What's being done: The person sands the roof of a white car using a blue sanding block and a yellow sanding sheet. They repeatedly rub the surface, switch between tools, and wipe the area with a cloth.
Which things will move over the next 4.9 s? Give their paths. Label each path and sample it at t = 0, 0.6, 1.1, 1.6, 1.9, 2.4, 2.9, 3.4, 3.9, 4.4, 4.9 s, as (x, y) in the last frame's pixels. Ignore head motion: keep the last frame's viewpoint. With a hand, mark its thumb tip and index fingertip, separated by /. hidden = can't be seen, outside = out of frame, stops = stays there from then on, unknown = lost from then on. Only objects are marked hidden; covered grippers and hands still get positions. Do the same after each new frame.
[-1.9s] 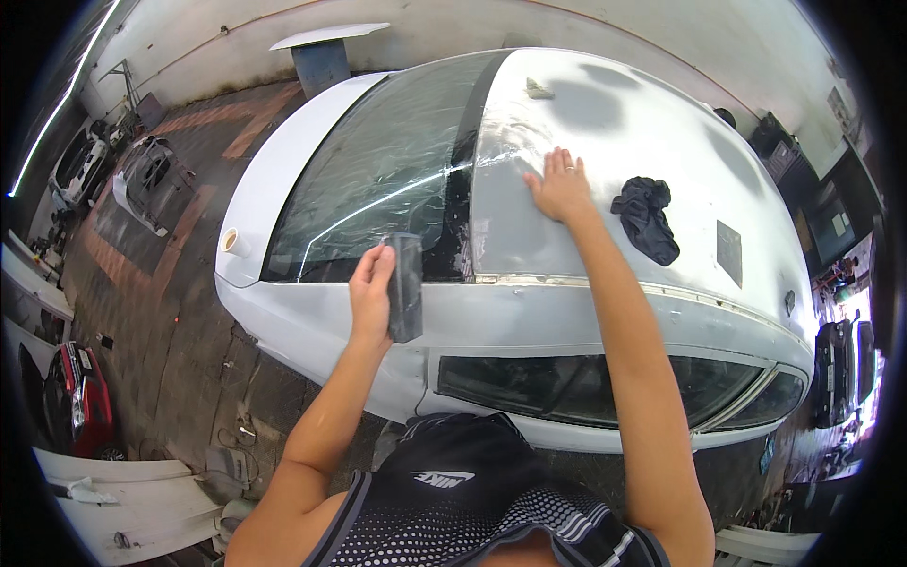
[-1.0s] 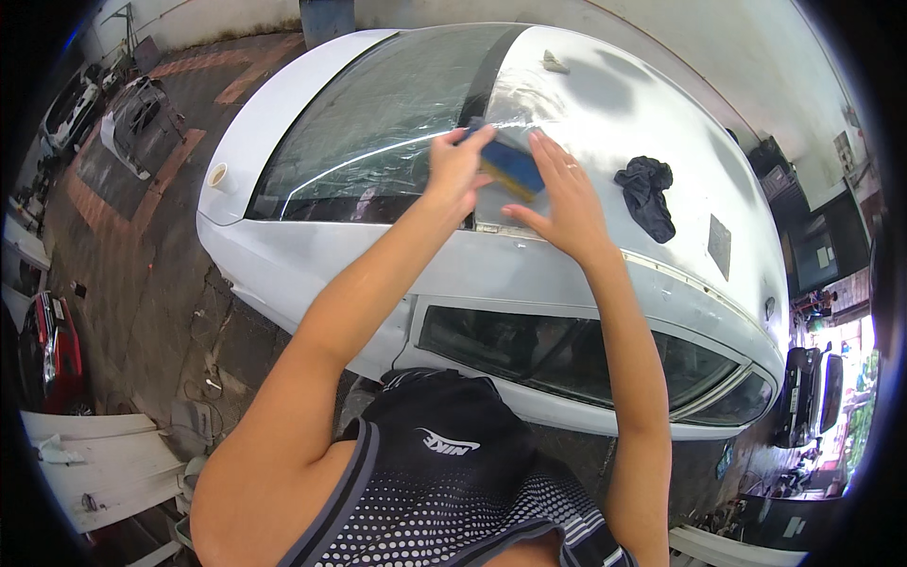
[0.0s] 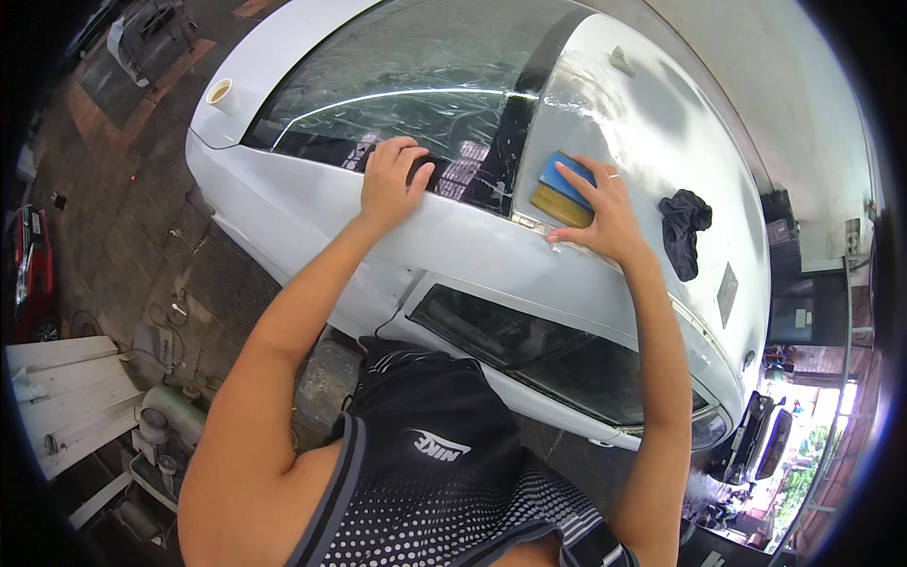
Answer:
blue sanding block: (567, 177) (563, 170) (570, 196) (553, 174) (556, 176) (553, 147) (591, 96) (553, 106) (552, 196) (548, 176) (551, 193)
yellow-backed sanding sheet: (561, 206) (551, 180) (566, 218) (549, 188) (551, 191) hidden hidden hidden (545, 218) (539, 197) (543, 216)
right hand: (552, 227)/(558, 170) (554, 197)/(558, 169) (549, 220)/(541, 202) (537, 189)/(529, 175) (541, 192)/(534, 178) (539, 155)/(535, 143) (571, 92)/(575, 84) (543, 117)/(537, 103) (546, 221)/(532, 204) (529, 201)/(521, 181) (532, 217)/(525, 200)

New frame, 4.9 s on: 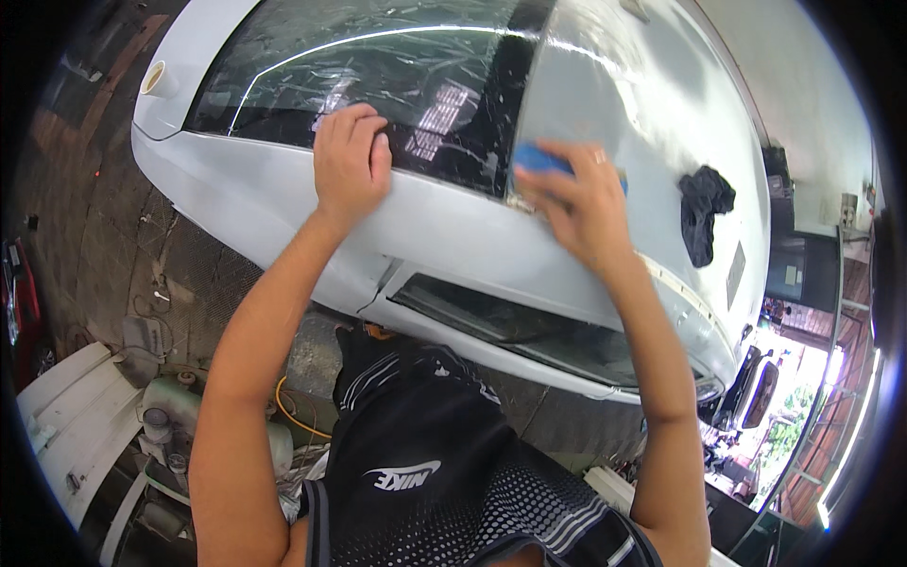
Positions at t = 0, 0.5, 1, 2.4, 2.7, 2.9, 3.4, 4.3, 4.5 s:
blue sanding block: (556, 166) (569, 92) (598, 30) (626, 163) (675, 74) (735, 134) (632, 235) (533, 180) (567, 142)
yellow-backed sanding sheet: (546, 194) hidden hidden hidden hidden hidden (617, 262) (586, 146) (577, 123)
worn gray sanding sheet: hidden hidden hidden hidden (669, 67) (705, 153) (615, 229) (533, 180) hidden
black cloth: (703, 210) (703, 210) (703, 210) (703, 210) (703, 210) (703, 210) (703, 210) (723, 206) (732, 233)
left hand: (380, 138)/(382, 122) (377, 138)/(379, 122) (385, 139)/(389, 122) (372, 141)/(375, 123) (370, 131)/(376, 116) (369, 131)/(374, 115) (553, 279)/(609, 234) (549, 170)/(551, 143) (530, 154)/(581, 145)
right hand: (532, 194)/(524, 174) (553, 110)/(549, 90) (573, 26)/(572, 17) (611, 180)/(608, 161) (655, 67)/(668, 49) (730, 137)/(759, 125) (634, 243)/(625, 229) (707, 215)/(714, 208) (712, 241)/(723, 236)

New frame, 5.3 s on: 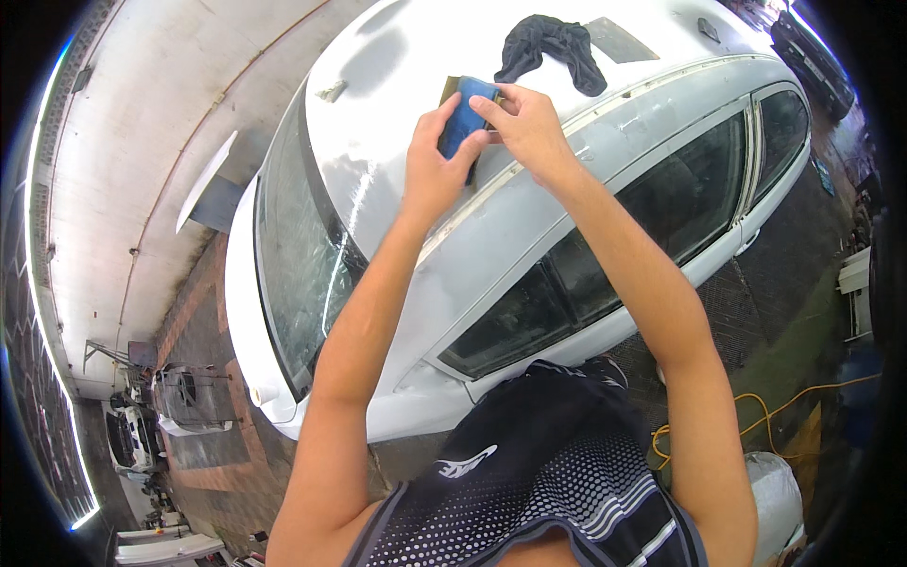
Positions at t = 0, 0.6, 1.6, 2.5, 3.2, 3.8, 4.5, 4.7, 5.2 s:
blue sanding block: (466, 116) (457, 103) (414, 232) (416, 281) (411, 227) (388, 252) (443, 188) (519, 107) (421, 214)
yellow-backed sanding sheet: (456, 99) (559, 70) (462, 177) (443, 279) (436, 231) (383, 239) (439, 175) (513, 91) (415, 201)
left hand: (484, 135)/(457, 97) (447, 118)/(450, 96) (427, 249)/(394, 207) (380, 274)/(358, 245) (414, 260)/(380, 214) (391, 278)/(399, 253) (441, 212)/(459, 191) (508, 129)/(528, 108) (433, 225)/(439, 207)
right hand: (472, 99)/(471, 98) (600, 57)/(592, 51) (486, 155)/(476, 146) (422, 274)/(415, 242) (415, 221)/(420, 201) (607, 71)/(620, 80) (607, 77)/(625, 90) stops

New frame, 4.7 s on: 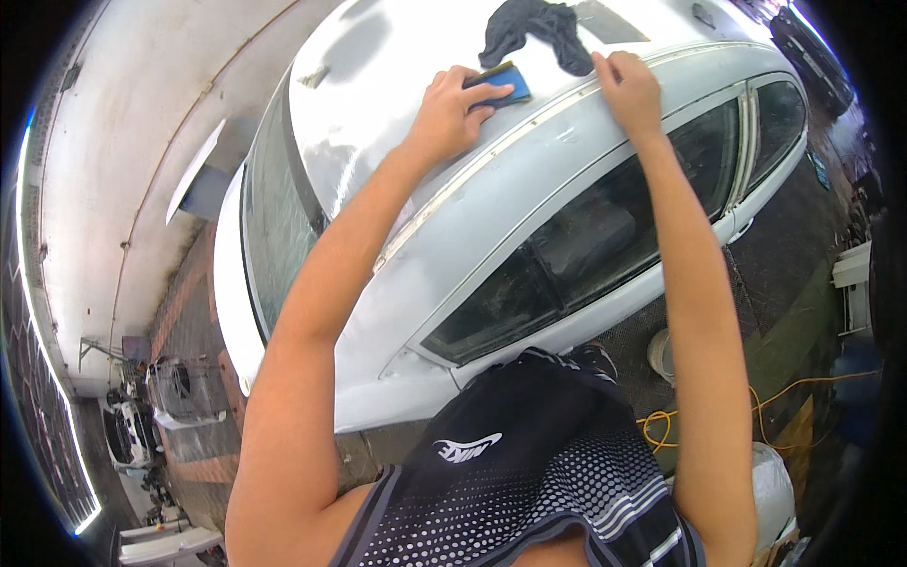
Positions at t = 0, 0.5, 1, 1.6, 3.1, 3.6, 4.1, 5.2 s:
blue sanding block: (499, 89) (398, 201) (432, 161) (427, 164) (441, 90) (460, 80) (339, 132) (380, 188)
yellow-backed sanding sheet: (493, 74) (392, 188) (405, 171) (422, 151) hidden hidden hidden hidden
left hand: (488, 112)/(508, 90) (411, 212)/(417, 193) (437, 189)/(454, 168) (441, 183)/(451, 162) (430, 82)/(433, 68) (480, 94)/(483, 81) (354, 129)/(353, 120) (396, 193)/(384, 175)
right hand: (595, 56)/(611, 70) (595, 58)/(609, 75) (597, 58)/(611, 74) (605, 58)/(620, 76) (600, 59)/(613, 77) (604, 60)/(618, 76) (604, 61)/(618, 77) (617, 57)/(631, 73)

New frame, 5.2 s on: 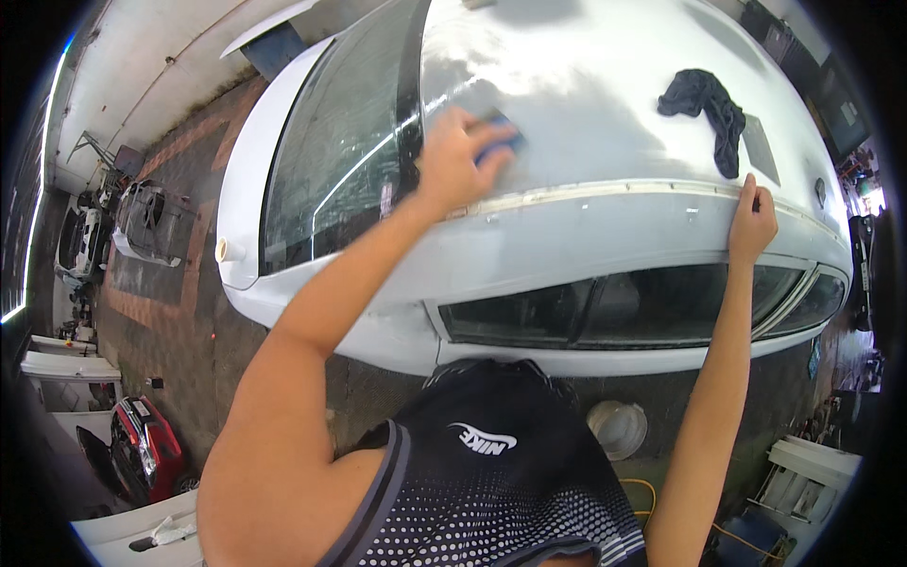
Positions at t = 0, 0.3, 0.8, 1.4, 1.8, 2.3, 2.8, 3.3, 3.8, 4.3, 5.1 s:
blue sanding block: (492, 139) (435, 104) (535, 145) (411, 197) (423, 189) (547, 149) (487, 127) (459, 89) (471, 92) (455, 103) (478, 56)
yellow-backed sanding sheet: hidden hidden (530, 125) (409, 177) (421, 171) (543, 127) hidden hidden hidden hidden hidden
left hand: (504, 153)/(503, 130) (453, 106)/(437, 90) (540, 173)/(545, 144) (423, 216)/(432, 193) (428, 210)/(438, 190) (555, 174)/(565, 153) (498, 144)/(501, 122) (470, 93)/(466, 79) (472, 106)/(472, 88) (465, 110)/(459, 95) (489, 28)/(478, 25)
right hand: (750, 175)/(748, 193) (746, 167)/(744, 183) (745, 167)/(745, 183) (744, 171)/(744, 182) (746, 166)/(747, 177) (745, 166)/(747, 183) (753, 177)/(752, 197) (753, 185)/(750, 205) (755, 196)/(752, 215) (754, 190)/(749, 208) (742, 176)/(742, 196)

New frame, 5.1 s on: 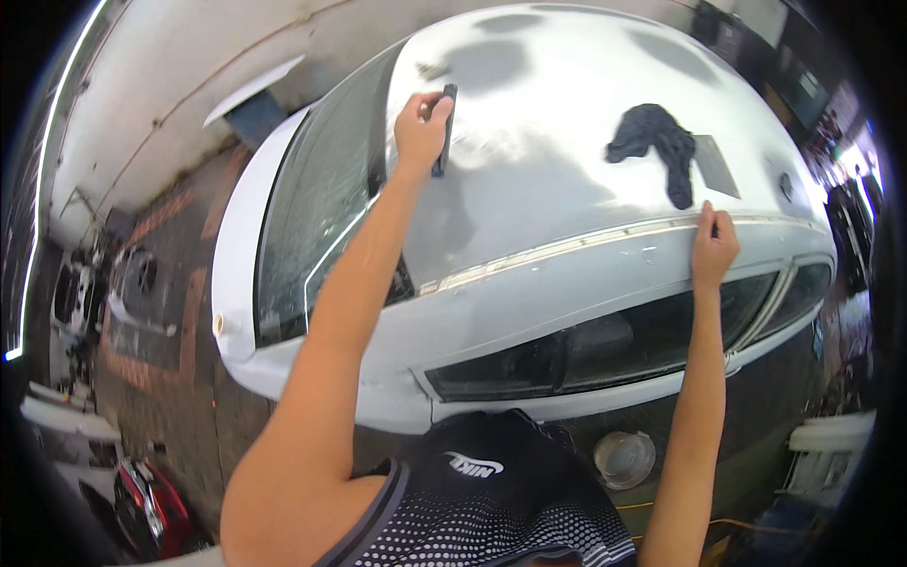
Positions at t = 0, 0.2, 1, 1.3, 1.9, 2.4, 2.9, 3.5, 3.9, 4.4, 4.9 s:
blue sanding block: (442, 130) (462, 143) (554, 211) (566, 205) (554, 153) (561, 166) stops
yellow-backed sanding sheet: hidden hidden (579, 197) (594, 196) (666, 191) (593, 201) (533, 236) (588, 196) (629, 234) (621, 258) (636, 221)
worn gray sanding sheet: (445, 130) (503, 156) hidden hidden hidden hidden (536, 201) (482, 205) (523, 213) (513, 219) (497, 220)
left hand: (448, 102)/(439, 99) (478, 120)/(505, 124) (541, 172)/(555, 170) (549, 168)/(563, 167) (553, 132)/(532, 114) (614, 254)/(582, 189) (506, 225)/(518, 214) (456, 214)/(444, 193) (497, 224)/(484, 196) (475, 224)/(477, 208) (456, 229)/(466, 209)
right hand: (704, 203)/(707, 223) (703, 199)/(703, 205) (603, 227)/(588, 218) (627, 224)/(614, 212) (697, 232)/(685, 209) (615, 248)/(607, 226) (544, 252)/(539, 236) (627, 235)/(627, 220) (632, 258)/(634, 238) (623, 271)/(630, 260) (638, 232)/(640, 212)

